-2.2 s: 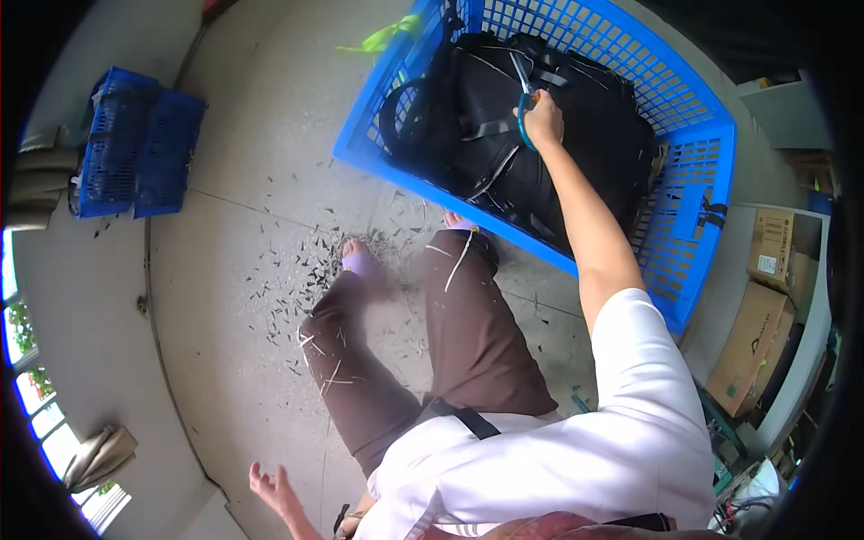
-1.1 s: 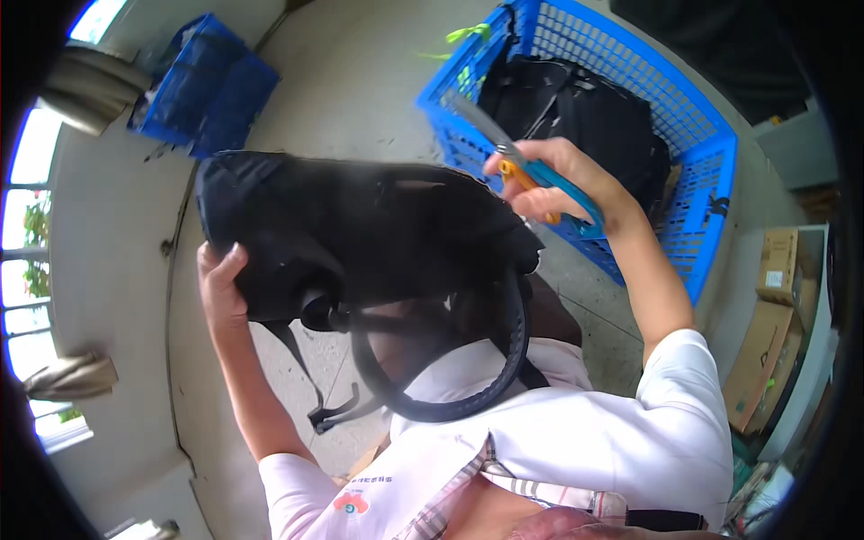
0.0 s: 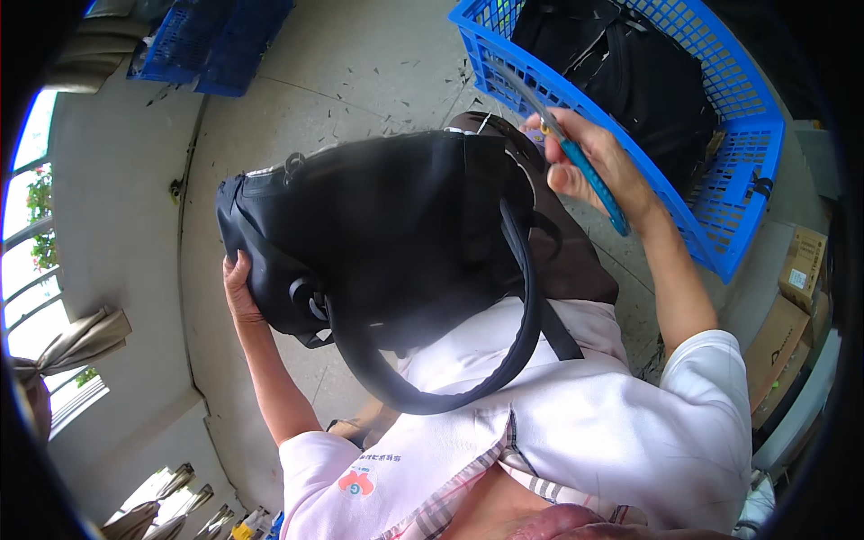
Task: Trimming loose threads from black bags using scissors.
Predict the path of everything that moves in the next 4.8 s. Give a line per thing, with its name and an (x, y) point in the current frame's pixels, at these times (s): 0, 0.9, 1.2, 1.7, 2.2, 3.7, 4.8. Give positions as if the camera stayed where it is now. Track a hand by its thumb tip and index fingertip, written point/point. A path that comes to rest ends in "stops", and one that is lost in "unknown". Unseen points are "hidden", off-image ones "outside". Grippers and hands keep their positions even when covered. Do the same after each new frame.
scissors with teal and yellow handles: (556, 132) (542, 174) (544, 174) (536, 158) (536, 163) (447, 182) (552, 165)
black backpack: (378, 236) (364, 237) (368, 238) (366, 240) (371, 243) (396, 262) (391, 242)
left hand: (242, 249)/(252, 231) (233, 258)/(240, 239) (238, 261)/(243, 243) (234, 267)/(238, 247) (235, 268)/(233, 246) (345, 217)/(331, 207) (210, 223)/(205, 212)
right hand: (538, 177)/(534, 132) (528, 230)/(536, 155) (527, 223)/(535, 159) (529, 218)/(537, 154) (534, 224)/(542, 160) (462, 240)/(420, 193) (556, 285)/(540, 140)

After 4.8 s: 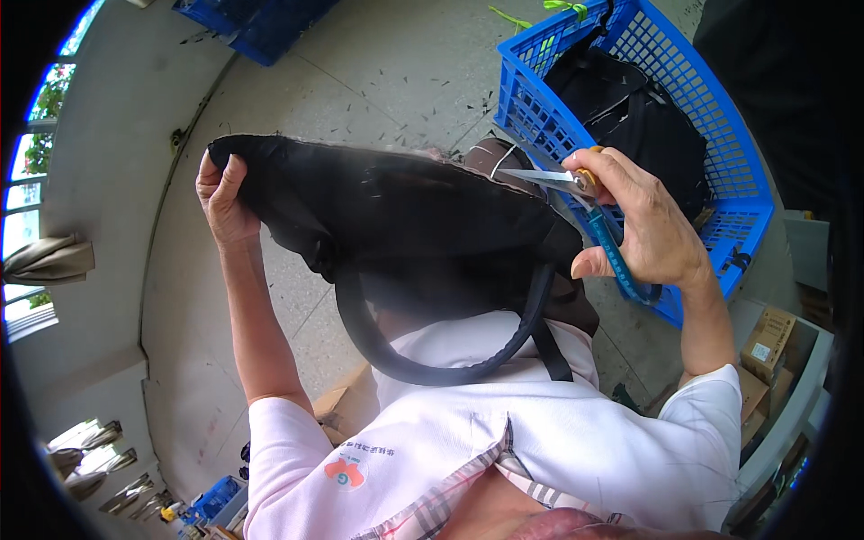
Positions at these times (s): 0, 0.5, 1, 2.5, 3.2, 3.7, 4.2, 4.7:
scissors with teal and yellow handles: (581, 186) (556, 187) (528, 176) (488, 174) (458, 174) (437, 171) (415, 173) (397, 177)
black backpack: (405, 229) (395, 220) (386, 221) (378, 226) (371, 229) (372, 233) stops
left hand: (233, 158)/(232, 146) (238, 161)/(235, 150) (238, 170)/(236, 158) (245, 191)/(240, 180) (247, 195)/(245, 181) (254, 200)/(249, 184) (264, 197)/(257, 187) (274, 197)/(268, 188)
right hand: (565, 288)/(572, 166) (548, 252)/(564, 175) (524, 239)/(540, 161) (484, 241)/(500, 171) (456, 235)/(479, 173) (439, 236)/(446, 160) (413, 235)/(419, 162) (396, 233)/(413, 165)

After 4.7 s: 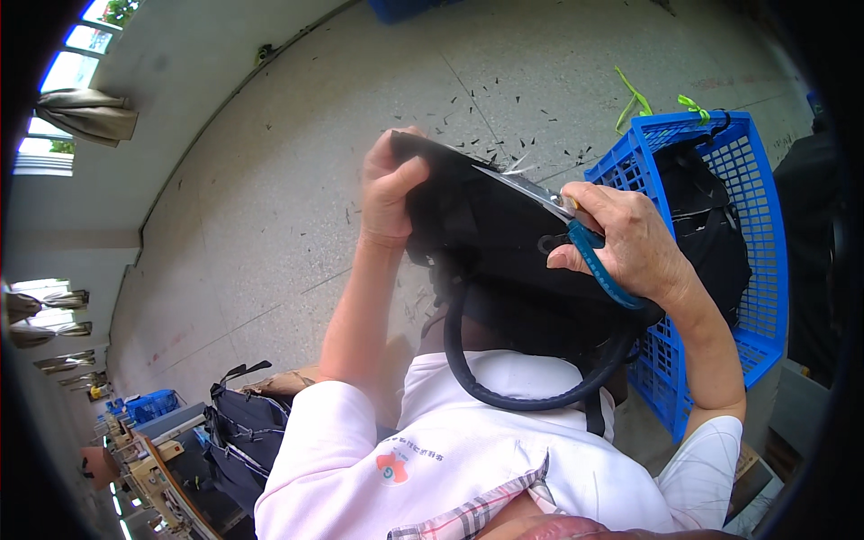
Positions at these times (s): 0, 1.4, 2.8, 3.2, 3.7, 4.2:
scissors with teal and yellow handles: (564, 215) (831, 254) (684, 276) (678, 253) (679, 243) (720, 207)
black backpack: (510, 256) (495, 62) (524, 207) (531, 213) (532, 220) (559, 216)
left hand: (423, 165)/(415, 152) (315, 41)/(326, 18) (396, 187)/(426, 173) (406, 197)/(438, 189) (414, 201)/(446, 196) (441, 203)/(457, 182)

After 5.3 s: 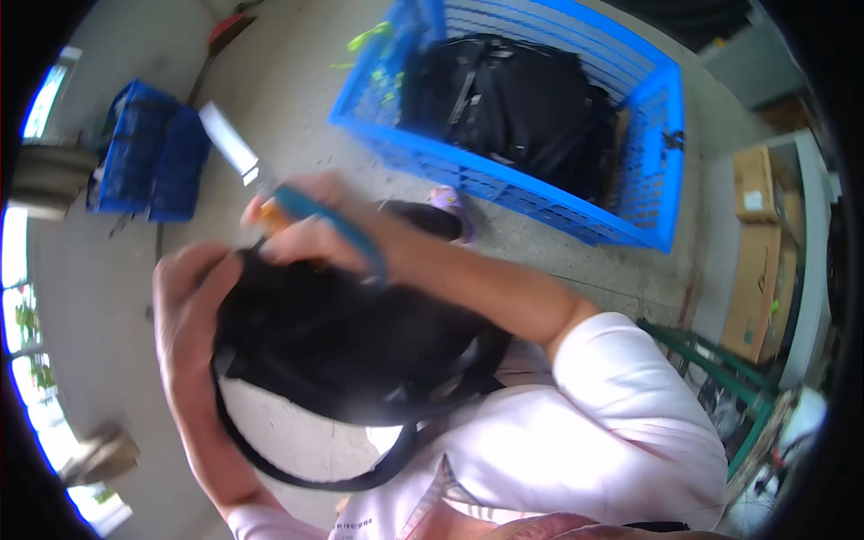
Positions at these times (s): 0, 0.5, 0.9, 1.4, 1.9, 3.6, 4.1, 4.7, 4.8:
scissors with teal and yellow handles: (267, 189) (373, 220) (355, 204) (324, 217) (320, 226) (297, 202) (302, 220) (306, 177) (305, 173)
black backpack: (351, 337) (332, 311) (311, 309) (301, 324) (301, 326) (296, 323) (297, 332) (286, 325) (305, 305)
left hand: (232, 268)/(231, 266) (248, 232)/(254, 235) (225, 261)/(227, 253) (215, 274)/(217, 262) (213, 271)/(220, 265) (232, 281)/(209, 254) (237, 287)/(207, 261) (228, 270)/(201, 247) (219, 242)/(205, 218)
right hand: (274, 256)/(258, 223) (380, 288)/(373, 205) (363, 283)/(352, 198) (344, 274)/(324, 210) (336, 276)/(321, 217) (308, 262)/(282, 189) (328, 277)/(302, 208) (315, 245)/(291, 191) (319, 233)/(285, 196)

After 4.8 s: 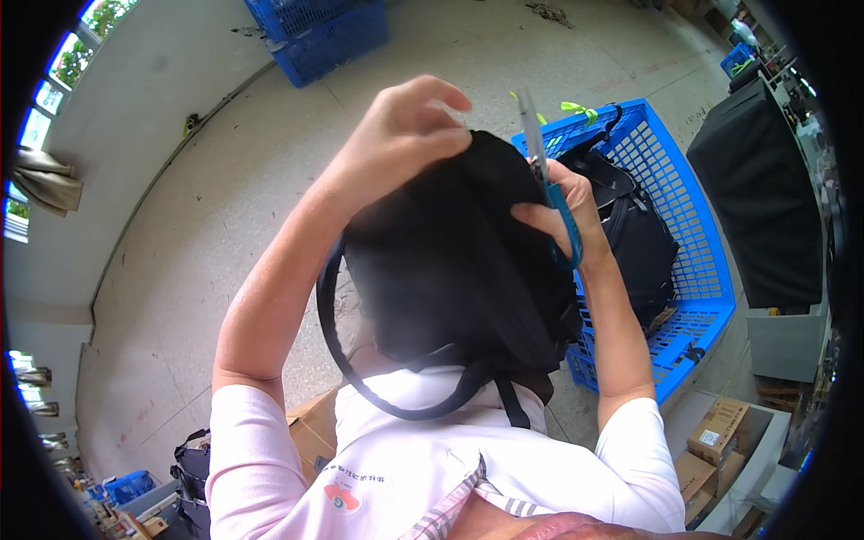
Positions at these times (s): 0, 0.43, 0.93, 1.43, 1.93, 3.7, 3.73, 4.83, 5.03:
scissors with teal and yellow handles: (545, 178) (640, 164) (660, 150) (583, 152) (358, 251) (561, 276) (573, 281) (636, 173) (639, 188)
black backpack: (459, 256) (506, 188) (510, 171) (452, 156) (176, 346) hidden hidden hidden hidden
black backpack with beige lining: (632, 229) (632, 229) (632, 229) (632, 229) (632, 229) (632, 229) (632, 229) (619, 165) (687, 133)
left hand: (470, 150)/(469, 122) (369, 215)/(403, 206) (359, 220)/(380, 209) (357, 209)/(381, 194) (137, 423)/(117, 412) (75, 198)/(81, 172) (132, 185)/(140, 152) (414, 205)/(416, 195) (479, 204)/(485, 163)
right hand: (511, 220)/(511, 173) (616, 186)/(611, 159) (643, 136)/(630, 135) (570, 120)/(567, 116) (342, 225)/(322, 199) (551, 278)/(561, 265) (561, 288)/(572, 275) (618, 170)/(627, 173) (620, 197)/(639, 178)

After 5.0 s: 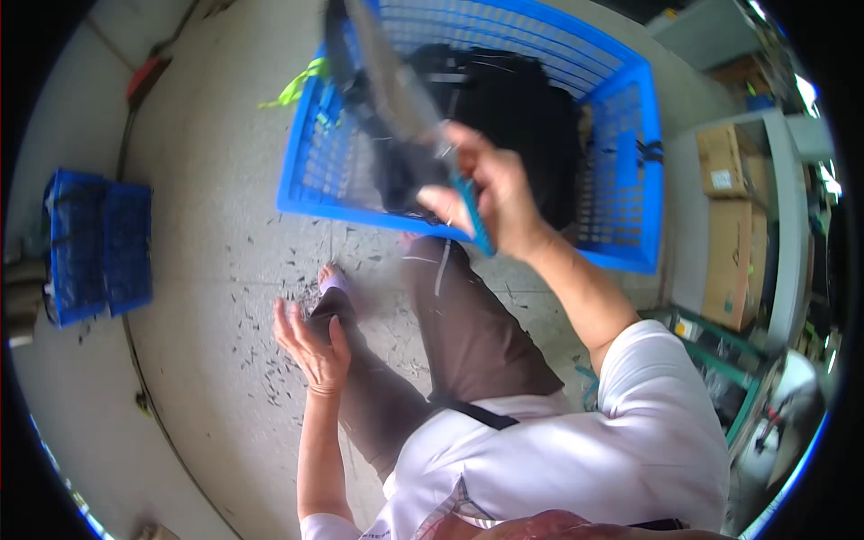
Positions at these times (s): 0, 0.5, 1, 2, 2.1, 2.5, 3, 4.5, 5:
scissors with teal and yellow handles: (443, 151) (564, 462) (623, 395) (631, 359) (634, 357) (654, 357) (665, 350) (751, 361) (533, 352)
black backpack with beige lining: (398, 128) (550, 406) (642, 413) (638, 348) (640, 346) (663, 350) (674, 390) (456, 467) (388, 431)
left hand: (330, 321)/(287, 306) (488, 444)/(499, 389) (613, 410)/(582, 382) (639, 374)/(616, 373) (642, 370)/(619, 370) (664, 371)/(639, 372) (667, 374)/(651, 369) outside (220, 411)/(219, 403)
right hand: (432, 195)/(430, 137) (549, 468)/(587, 453) (606, 416)/(650, 376) (773, 376)/(772, 380) (774, 376)/(774, 379) (784, 364)/(785, 376) (651, 402)/(678, 374) (717, 416)/(716, 381) (568, 409)/(531, 328)

